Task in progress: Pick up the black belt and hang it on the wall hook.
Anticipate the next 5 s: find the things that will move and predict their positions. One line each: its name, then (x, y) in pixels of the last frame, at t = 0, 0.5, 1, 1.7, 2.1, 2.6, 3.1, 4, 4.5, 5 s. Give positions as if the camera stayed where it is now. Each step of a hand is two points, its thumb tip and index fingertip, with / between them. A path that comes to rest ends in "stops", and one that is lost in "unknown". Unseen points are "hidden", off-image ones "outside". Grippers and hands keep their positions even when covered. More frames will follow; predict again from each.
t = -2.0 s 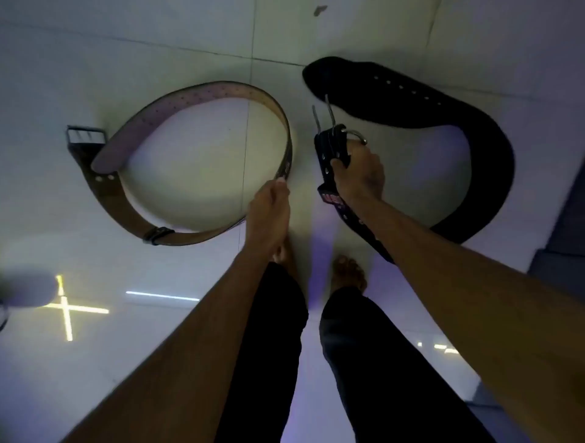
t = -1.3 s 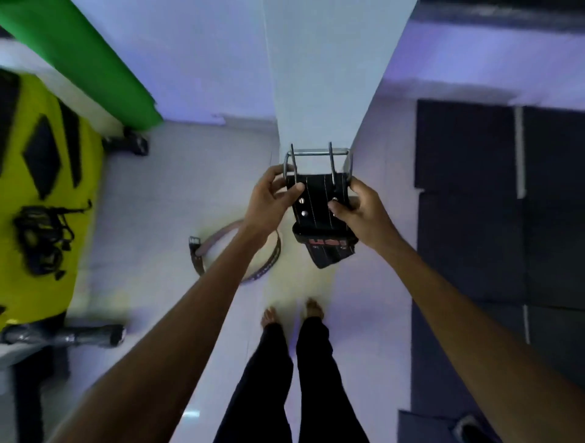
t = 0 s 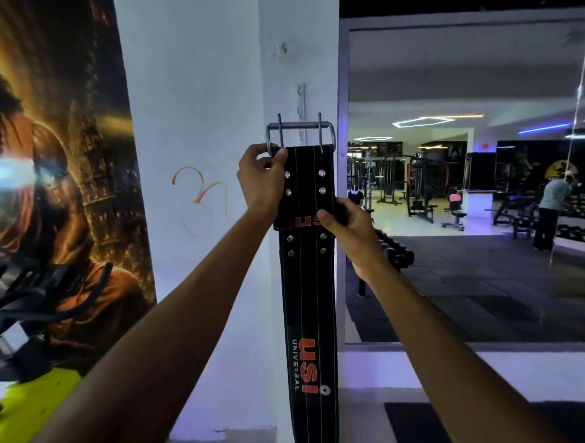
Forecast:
black USI weightlifting belt: (308, 301) (312, 303) (313, 306) (315, 295) (320, 296) (328, 301) (328, 306) (320, 305) (313, 288) (307, 258)
left hand: (280, 151)/(276, 153) (293, 152)/(289, 154) (292, 152)/(287, 155) (291, 150)/(290, 154) (295, 204)/(302, 205) (321, 328)/(320, 322) (322, 304)/(324, 295) (309, 185)/(303, 182) (307, 188)/(308, 185) (297, 171)/(296, 170)
right hand: (318, 214)/(321, 202) (321, 332)/(330, 334) (323, 351)/(329, 347) (323, 138)/(324, 144) (325, 143)/(327, 147) (342, 145)/(343, 149) (338, 146)/(338, 152) (350, 175)/(366, 173) (330, 176)/(333, 178) (314, 164)/(316, 165)

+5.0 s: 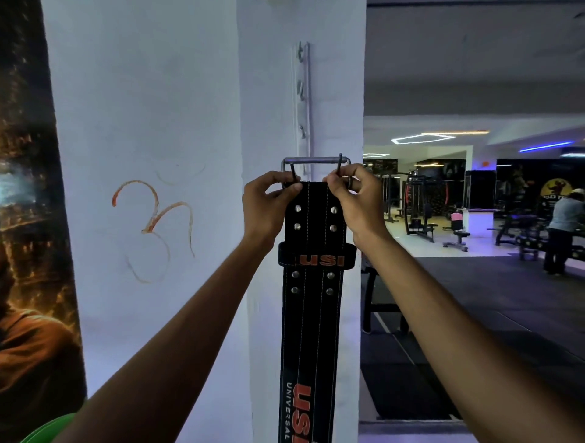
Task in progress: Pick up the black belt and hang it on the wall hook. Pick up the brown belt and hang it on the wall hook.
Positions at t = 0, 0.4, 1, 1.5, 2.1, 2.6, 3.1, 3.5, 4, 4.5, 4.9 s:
black USI weightlifting belt: (310, 320) (306, 297) (309, 300) (305, 310) stops
left hand: (297, 189)/(295, 186) (284, 176)/(283, 171) (291, 184)/(283, 184) (283, 206)/(274, 196) (215, 432)/(207, 406) outside outside outside outside outside outside
right hand: (330, 176)/(332, 177) (311, 164)/(313, 165) (313, 176)/(331, 177) (323, 199)/(330, 189) (289, 409)/(304, 368) outside outside outside outside outside outside

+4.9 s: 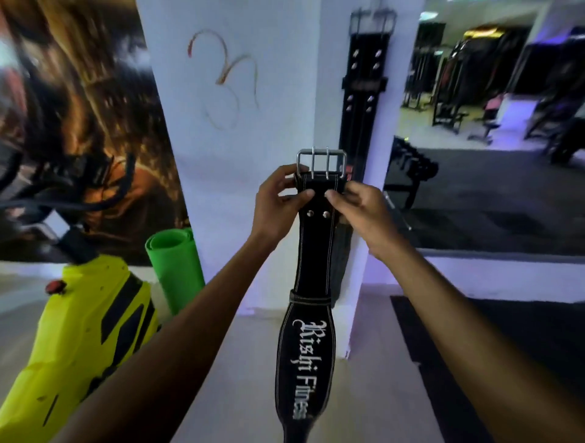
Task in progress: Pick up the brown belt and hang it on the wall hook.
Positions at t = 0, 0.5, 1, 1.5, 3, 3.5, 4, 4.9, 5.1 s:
brown and black Rishi Fitness belt: (309, 320) (413, 239) (423, 193) (404, 193) (418, 184) (415, 194) (417, 195) (473, 197) (459, 180)
left hand: (306, 197)/(304, 176) (429, 25)/outside outside outside (418, 150)/(410, 138) (417, 197)/(400, 192) (398, 212)/(387, 222) (487, 28)/outside (467, 30)/outside
right hand: (327, 192)/(326, 192) (416, 151)/(413, 136) (415, 219)/(422, 211) (419, 179)/(420, 168) outside outside outside (526, 17)/outside (497, 19)/(499, 0)

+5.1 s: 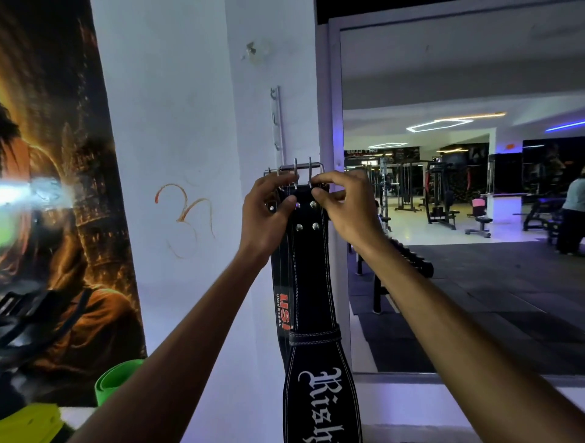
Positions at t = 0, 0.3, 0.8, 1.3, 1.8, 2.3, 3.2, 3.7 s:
brown and black Rishi Fitness belt: (315, 338) (297, 296) (278, 240) (279, 211) (279, 213) (278, 210) (279, 214) (276, 228)
left hand: (289, 200)/(294, 177) (278, 191)/(282, 176) (267, 165)/(265, 145) (269, 134)/(265, 117) (269, 136)/(272, 131) (272, 124)/(271, 133) (267, 154)/(267, 155) (257, 186)/(257, 180)
right hand: (313, 190)/(310, 178) (300, 185)/(292, 171) (284, 160)/(285, 139) (282, 130)/(284, 112) (279, 131)/(285, 117) (274, 122)/(285, 117) (281, 151)/(288, 138) (291, 177)/(289, 167)

